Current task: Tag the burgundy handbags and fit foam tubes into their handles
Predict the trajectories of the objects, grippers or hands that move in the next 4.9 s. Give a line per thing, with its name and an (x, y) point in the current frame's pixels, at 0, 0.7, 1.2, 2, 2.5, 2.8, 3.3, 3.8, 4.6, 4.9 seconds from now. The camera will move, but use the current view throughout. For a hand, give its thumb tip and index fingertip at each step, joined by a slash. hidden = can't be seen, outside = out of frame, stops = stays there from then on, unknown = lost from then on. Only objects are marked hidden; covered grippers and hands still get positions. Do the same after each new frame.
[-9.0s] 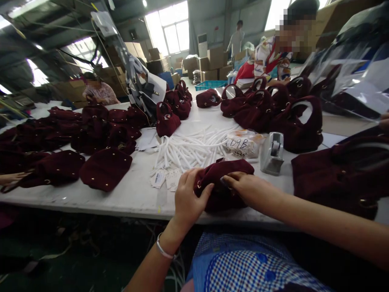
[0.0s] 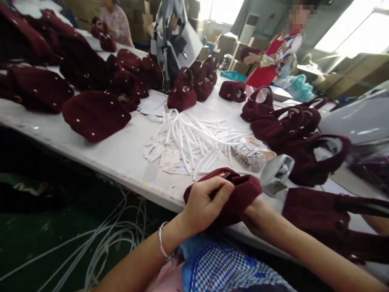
burgundy handbag: (228, 197) (221, 200) (223, 200) (219, 202) (222, 202) (232, 209) (239, 201) (251, 208) stops
paper hang tag with string: hidden hidden (174, 160) (173, 158) (171, 146) (181, 151) (175, 173) (223, 212) (228, 267) (256, 255)
right hand: (234, 207)/(220, 200) (242, 209)/(240, 207) unknown

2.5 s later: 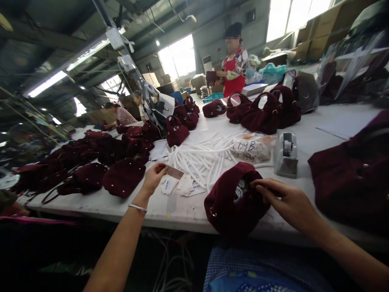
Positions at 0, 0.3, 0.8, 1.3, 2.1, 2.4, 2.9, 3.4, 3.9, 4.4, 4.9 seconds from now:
burgundy handbag: (236, 201) (234, 199) (238, 189) (236, 187) (236, 187) (236, 187) (237, 188) (237, 188) (238, 187) (239, 187) (243, 182)
paper hang tag with string: (174, 172) (181, 172) (179, 189) (219, 200) (247, 253) (270, 232) (261, 214) (261, 216) (263, 224) (267, 230) (243, 228)
left hand: (170, 167)/(167, 166) (174, 166)/(172, 165) (173, 178)/(174, 176) (205, 185)/(205, 183) (247, 226)/(257, 224) (220, 199)/(222, 196) (228, 197)/(225, 193) (229, 197)/(226, 194) (228, 198)/(228, 196) (230, 201)/(230, 200) (237, 219)/(237, 215)
right hand: (255, 188)/(251, 186) (250, 146)/(229, 158) (229, 153)/(225, 148) (232, 216)/(224, 184) (242, 235)/(233, 202) (247, 211)/(242, 206) (239, 187)/(236, 179) (241, 190)/(238, 183) (243, 199)/(238, 195) (241, 197)/(238, 195) (249, 225)/(245, 217)

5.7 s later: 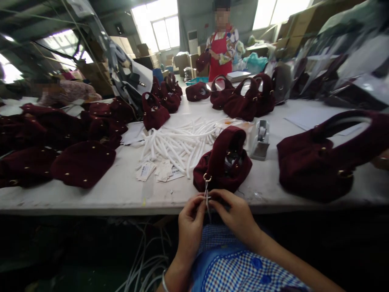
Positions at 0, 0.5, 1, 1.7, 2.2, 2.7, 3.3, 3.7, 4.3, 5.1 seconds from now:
burgundy handbag: (223, 165) (223, 165) (223, 165) (223, 165) (223, 165) (223, 165) (223, 165) (224, 174) (218, 176) (218, 170)
paper hang tag with string: (208, 209) (214, 197) (214, 200) (215, 205) (216, 205) (214, 205) (228, 200) (230, 167) (221, 165) (228, 169)
left hand: (205, 203)/(205, 200) (202, 204)/(197, 198) unknown
right hand: (211, 201)/(207, 195) (221, 196)/(218, 192) (221, 197)/(219, 196) (217, 194)/(217, 191) (218, 196)/(217, 194) (219, 195)/(218, 193) (227, 208)/(218, 186) (241, 167)/(224, 164) (227, 161)/(212, 161) (231, 163)/(219, 160)

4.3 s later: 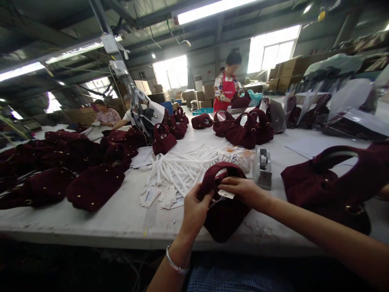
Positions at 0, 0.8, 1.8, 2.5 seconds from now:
burgundy handbag: (224, 204) (223, 198) (225, 197) (229, 197)
paper hang tag with string: (226, 193) (232, 197) (227, 180) (236, 187)
left hand: (214, 189)/(214, 187) (223, 197)/(228, 190) (224, 194)/(230, 186) (228, 196)/(238, 194)
right hand: (231, 188)/(217, 188) (236, 191)/(224, 187) (234, 207)/(230, 187) (242, 206)/(237, 196)

